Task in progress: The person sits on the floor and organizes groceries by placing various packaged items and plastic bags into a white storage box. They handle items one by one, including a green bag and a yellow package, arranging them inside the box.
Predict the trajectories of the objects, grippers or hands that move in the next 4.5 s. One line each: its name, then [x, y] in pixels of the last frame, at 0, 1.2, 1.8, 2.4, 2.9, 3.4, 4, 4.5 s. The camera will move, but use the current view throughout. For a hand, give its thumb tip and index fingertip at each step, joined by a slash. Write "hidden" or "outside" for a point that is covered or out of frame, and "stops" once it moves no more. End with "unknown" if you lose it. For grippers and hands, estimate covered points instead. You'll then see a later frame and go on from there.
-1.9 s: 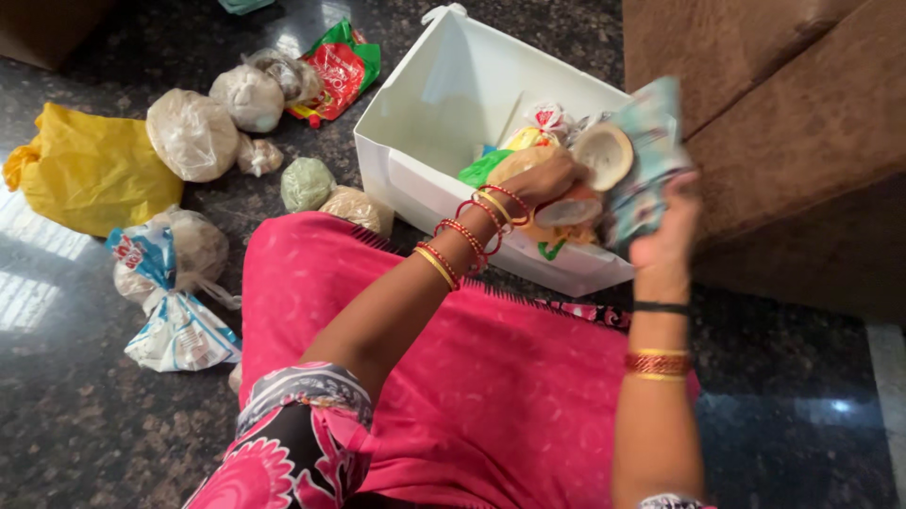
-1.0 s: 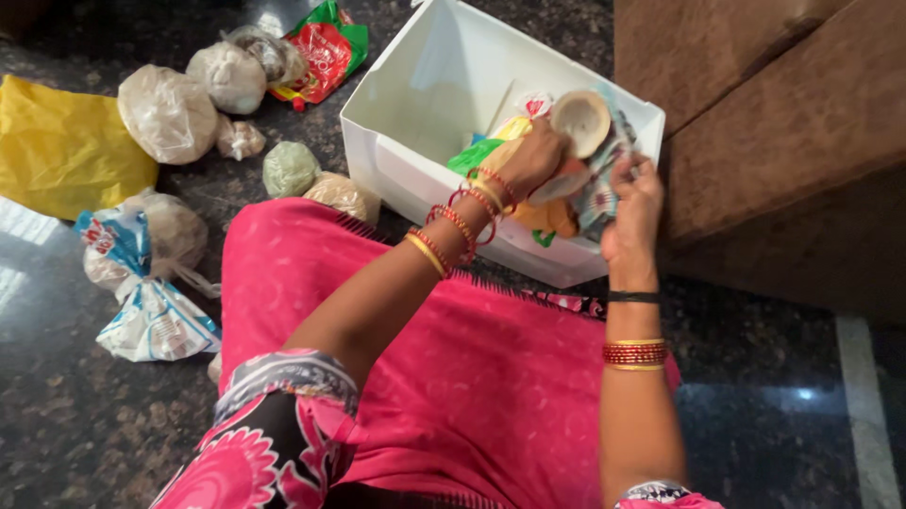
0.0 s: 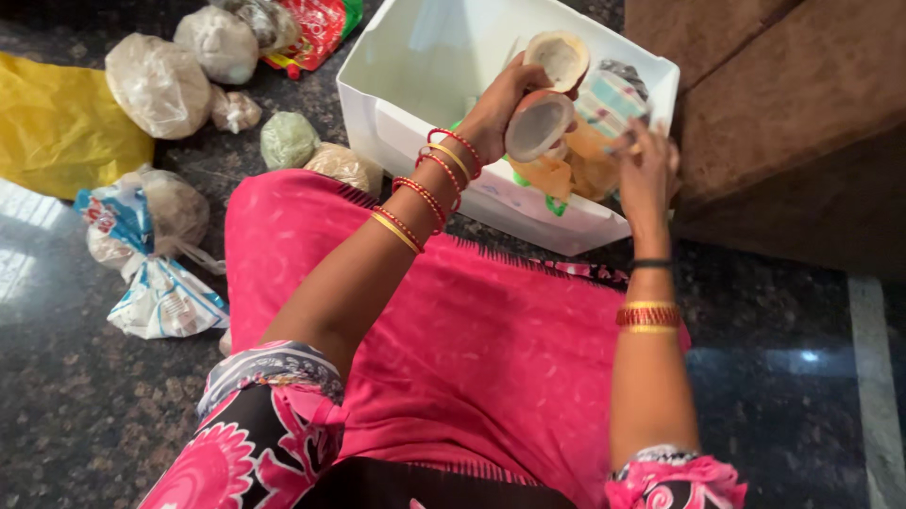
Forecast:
blue checked cloth: [614, 105] [655, 139] stops
dried coconut halves: [546, 95] [598, 125] [585, 151] [578, 167] [590, 152] hidden hidden hidden
orange plastic bag: [569, 170] [569, 170] [521, 135] [583, 136] [566, 141] [586, 133] [593, 156] [581, 145]
clear plastic bag of coconut halves: hidden hidden hidden hidden [553, 141] [548, 152] [531, 157] [529, 158]
left hand: [544, 80]/[556, 65] [589, 94]/[590, 81] [569, 174]/[590, 140] [562, 171]/[601, 90] [514, 149]/[524, 122] [513, 181]/[532, 125] [500, 182]/[527, 115] [504, 163]/[532, 104]
right hand: [607, 145]/[621, 124] [588, 132]/[600, 81] [589, 162]/[579, 141] [597, 168]/[591, 156] [611, 149]/[608, 135] [573, 119]/[583, 117] [517, 161]/[523, 132] [547, 168]/[551, 164]

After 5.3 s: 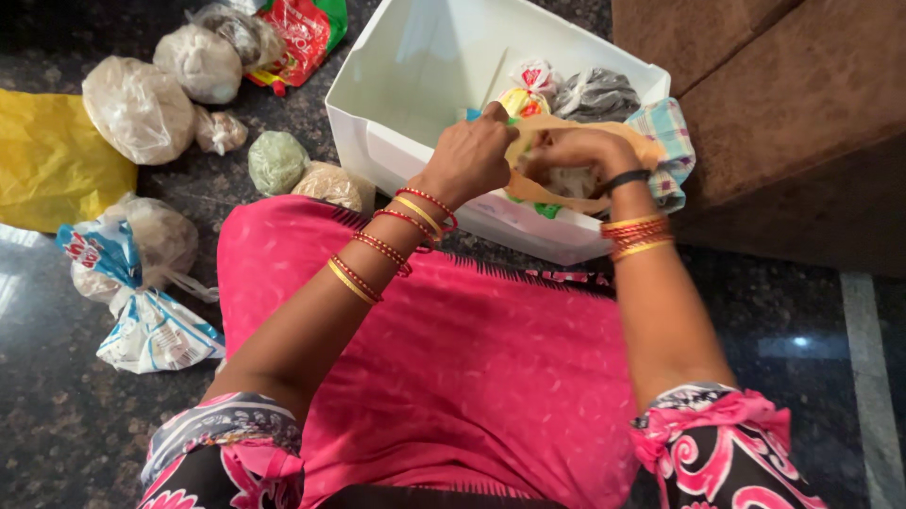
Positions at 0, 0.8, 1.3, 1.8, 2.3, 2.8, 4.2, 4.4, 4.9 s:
orange plastic bag: [573, 158] [577, 153] [588, 157] [574, 167] [611, 181] [576, 183] stops
clear plastic bag of coconut halves: [563, 177] [549, 146] [550, 137] [565, 143] [603, 135] [617, 142] [582, 145] [578, 160] [568, 165]
left hand: [493, 163]/[511, 146] [517, 154]/[520, 140] [532, 153]/[519, 138] [524, 150]/[511, 146] [553, 135]/[584, 105] [613, 111]/[591, 99] [613, 42]/[622, 88] [615, 101]/[607, 131] [597, 143]/[587, 134]
right hand: [527, 165]/[536, 163] [568, 124]/[560, 116] [633, 122]/[633, 118] [601, 128]/[597, 130] [677, 41]/[687, 29] outside [625, 62]/[622, 63] [628, 58]/[627, 59] [600, 93]/[599, 94]

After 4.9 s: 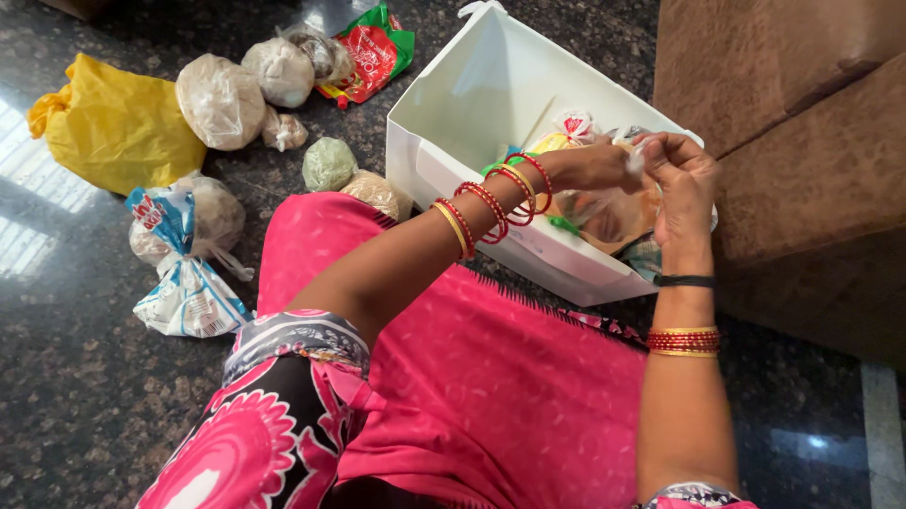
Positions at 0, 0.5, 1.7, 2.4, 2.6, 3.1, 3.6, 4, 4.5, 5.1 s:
left hand: [639, 190]/[630, 182] [611, 193]/[621, 173] [596, 193]/[594, 172] [604, 171]/[601, 177] [597, 161]/[597, 180] [627, 165]/[618, 182] [613, 142]/[601, 132] [601, 153]/[583, 139] [590, 163]/[567, 174] [622, 167]/[616, 178]
right hand: [650, 141]/[648, 142] [630, 180]/[622, 154] [615, 194]/[621, 191] [619, 181]/[630, 173] [623, 176]/[635, 168] [626, 185]/[640, 188] [653, 193]/[656, 195] [654, 204]/[656, 205] [660, 178]/[666, 182] [634, 144]/[633, 146]

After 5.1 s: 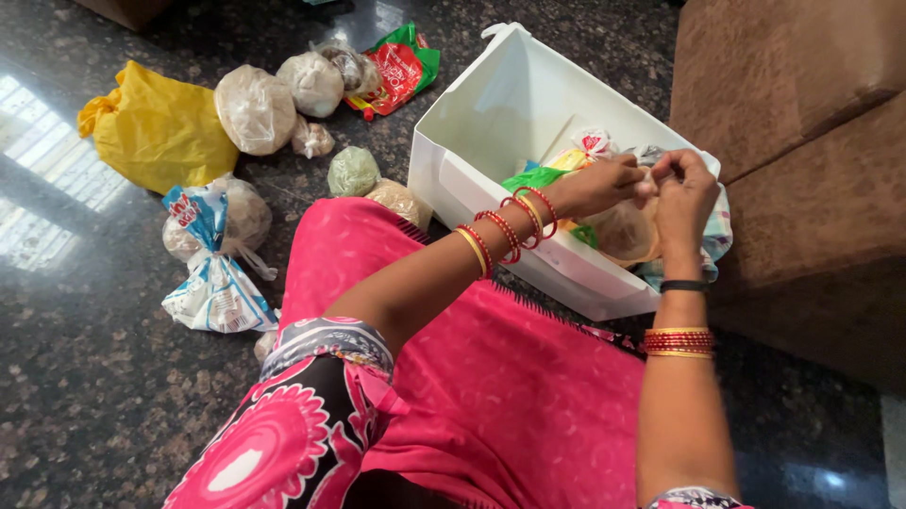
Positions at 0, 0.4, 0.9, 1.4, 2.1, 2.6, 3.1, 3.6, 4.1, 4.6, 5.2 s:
blue checked cloth: [716, 226] [716, 226] [716, 226] [716, 226] [716, 226] [723, 201] [804, 121] [739, 18] [630, 42] [621, 115] [718, 178]
clear plastic bag of coconut halves: [623, 223] [615, 217] [619, 221] [614, 212] [610, 219] [617, 211] [642, 147] [620, 165] [599, 154] [601, 160] [605, 168]
left hand: [645, 188]/[639, 198] [621, 178]/[613, 177] [624, 185]/[621, 184] [615, 178]/[616, 192] [598, 189]/[585, 159] [611, 226]/[615, 199] [640, 112]/[619, 115] [598, 139]/[619, 145] [593, 156]/[606, 147] [593, 155]/[605, 150] [581, 149]/[573, 147]
right hand: [658, 166]/[657, 168] [625, 188]/[631, 179] [631, 192]/[643, 188] [625, 186]/[633, 190] [634, 214]/[644, 215] [674, 236]/[707, 233] [771, 176]/[780, 190] [679, 114]/[687, 101] [594, 140]/[619, 106] [580, 170]/[602, 139] [627, 203]/[649, 171]

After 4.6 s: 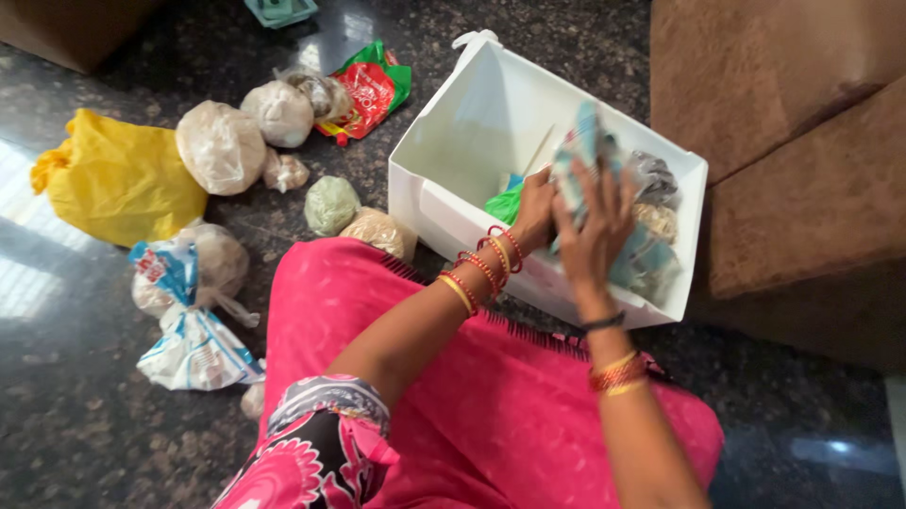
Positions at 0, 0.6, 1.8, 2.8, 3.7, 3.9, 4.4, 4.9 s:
blue checked cloth: [595, 177] [664, 217] [654, 239] [716, 228] stops
orange plastic bag: [619, 242] [619, 242] [619, 242] [619, 242] [637, 216] [650, 202] [678, 187] [589, 209]
clear plastic bag of coconut halves: [579, 178] [584, 187] [574, 198] [567, 186] [561, 159] [564, 145] [586, 169] [631, 195]
left hand: [569, 172]/[581, 165] [557, 168]/[548, 164] [560, 184]/[579, 201] [529, 170]/[549, 172] [554, 136]/[581, 141] [549, 125]/[593, 131] [544, 131]/[579, 143] [590, 193]/[590, 174]
right hand: [558, 197]/[576, 165] [609, 226]/[628, 189] [563, 248]/[559, 212] [666, 221]/[684, 199] [583, 261]/[613, 214] [596, 238]/[614, 198] [660, 183]/[622, 173] [654, 216]/[661, 190]

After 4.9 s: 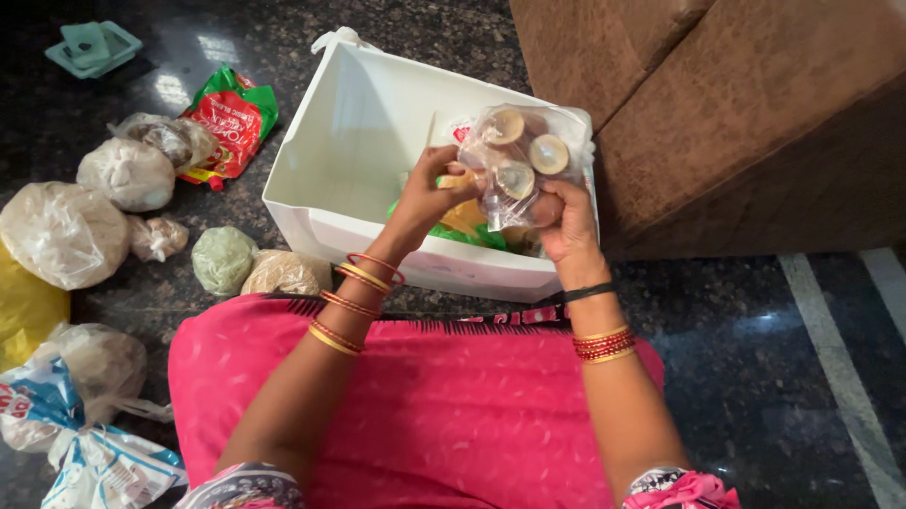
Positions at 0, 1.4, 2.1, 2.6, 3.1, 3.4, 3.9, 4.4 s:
orange plastic bag: [462, 209] [471, 169] [491, 204] [506, 262] [529, 288] [526, 329] [531, 322] [532, 273]
clear plastic bag of coconut halves: [520, 167] [497, 178] [525, 189] [525, 189] hidden hidden hidden hidden
left hand: [477, 178]/[473, 158] [488, 201]/[466, 129] [439, 176]/[467, 160] [486, 218]/[498, 178] [431, 155]/[443, 153] [446, 139]/[460, 139] [503, 203]/[504, 201] [483, 175]/[491, 163]
right hand: [546, 182]/[547, 153] [497, 193]/[503, 157] [550, 185]/[568, 143] [563, 168]/[574, 148] [571, 180]/[577, 174] [558, 190]/[559, 179] [480, 189]/[473, 181] [494, 211]/[495, 188]

